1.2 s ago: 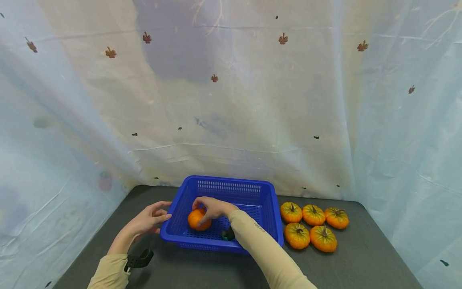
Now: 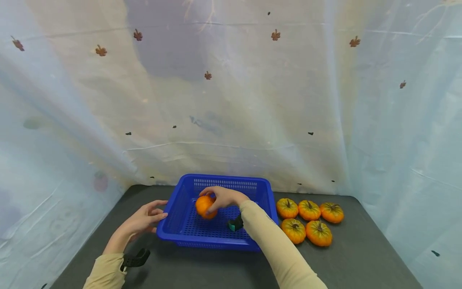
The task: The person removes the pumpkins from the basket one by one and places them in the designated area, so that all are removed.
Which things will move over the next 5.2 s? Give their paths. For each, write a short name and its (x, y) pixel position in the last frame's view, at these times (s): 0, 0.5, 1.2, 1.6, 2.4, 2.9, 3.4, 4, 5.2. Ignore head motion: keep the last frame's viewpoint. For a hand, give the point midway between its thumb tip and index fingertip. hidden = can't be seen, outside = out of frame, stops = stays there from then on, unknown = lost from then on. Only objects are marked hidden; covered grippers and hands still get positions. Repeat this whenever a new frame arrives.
small orange pumpkin: (206, 207) (215, 198) (240, 189) (257, 192) (299, 200) (330, 214) (347, 227) (350, 235) (344, 234)
right hand: (199, 206) (209, 196) (236, 187) (254, 191) (298, 200) (330, 214) (348, 226) (353, 234) (347, 236)

